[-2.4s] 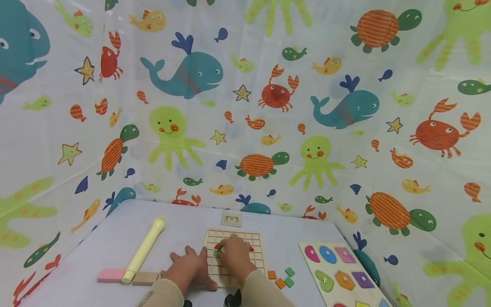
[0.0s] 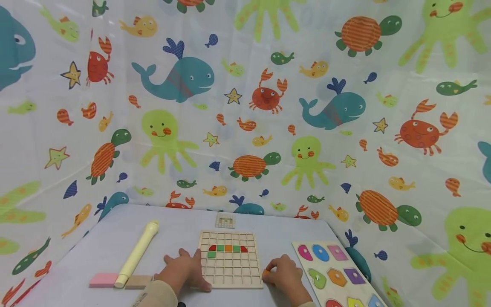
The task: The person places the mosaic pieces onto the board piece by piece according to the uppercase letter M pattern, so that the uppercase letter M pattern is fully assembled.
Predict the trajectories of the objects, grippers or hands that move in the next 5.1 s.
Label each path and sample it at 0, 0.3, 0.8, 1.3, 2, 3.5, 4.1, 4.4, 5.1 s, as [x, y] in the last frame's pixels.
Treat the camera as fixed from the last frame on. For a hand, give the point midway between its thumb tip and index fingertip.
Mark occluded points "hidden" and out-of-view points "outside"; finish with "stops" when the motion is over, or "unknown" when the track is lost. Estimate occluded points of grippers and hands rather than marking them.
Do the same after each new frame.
orange square mosaic tile: [265, 274] [263, 270] [255, 259] [235, 257] [217, 256] [211, 260] stops
right hand: [260, 276] [258, 273] [245, 267] [224, 268] [207, 264] [206, 264] [207, 266] [210, 271] [262, 268]

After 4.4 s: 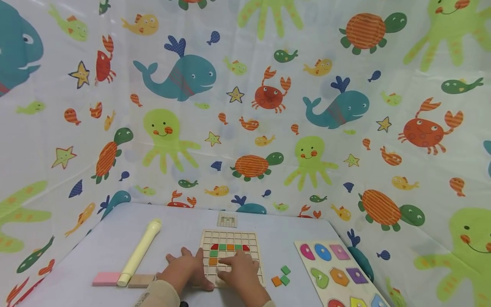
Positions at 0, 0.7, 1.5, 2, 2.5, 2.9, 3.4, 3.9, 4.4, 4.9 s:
green square mosaic tile: [285, 269] hidden hidden [285, 268] hidden hidden hidden [227, 251] [230, 254] [230, 254]
right hand: [213, 271] [264, 268] [278, 275] [277, 273] [263, 263] [243, 258] [227, 251] [225, 249] [229, 254] [229, 256]

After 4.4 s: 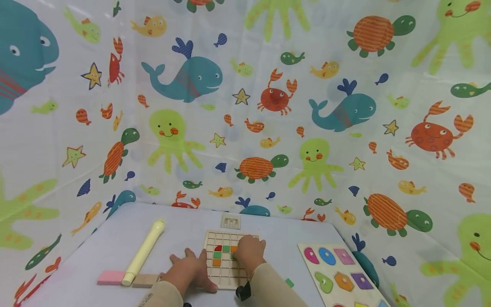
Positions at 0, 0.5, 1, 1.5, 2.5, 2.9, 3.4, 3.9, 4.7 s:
green square mosaic tile: [289, 282] [289, 282] [289, 282] [289, 282] [289, 281] [281, 277] [259, 264] [252, 252] [251, 253]
right hand: [232, 256] [233, 257] [261, 264] [280, 280] [284, 283] [274, 282] [250, 270] [243, 259] [242, 259]

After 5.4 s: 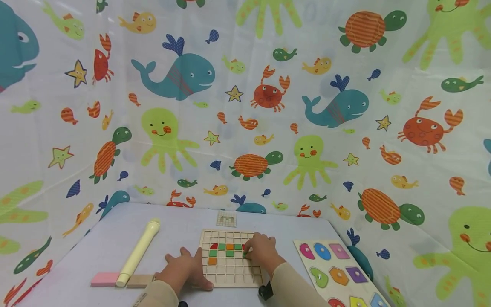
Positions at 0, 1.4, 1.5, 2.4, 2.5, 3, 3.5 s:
orange square mosaic tile: [276, 281] [276, 281] [276, 281] [270, 272] [266, 271] [252, 263] [248, 260]
right hand: [241, 258] [272, 286] [272, 286] [264, 276] [261, 274] [247, 267] [243, 263]

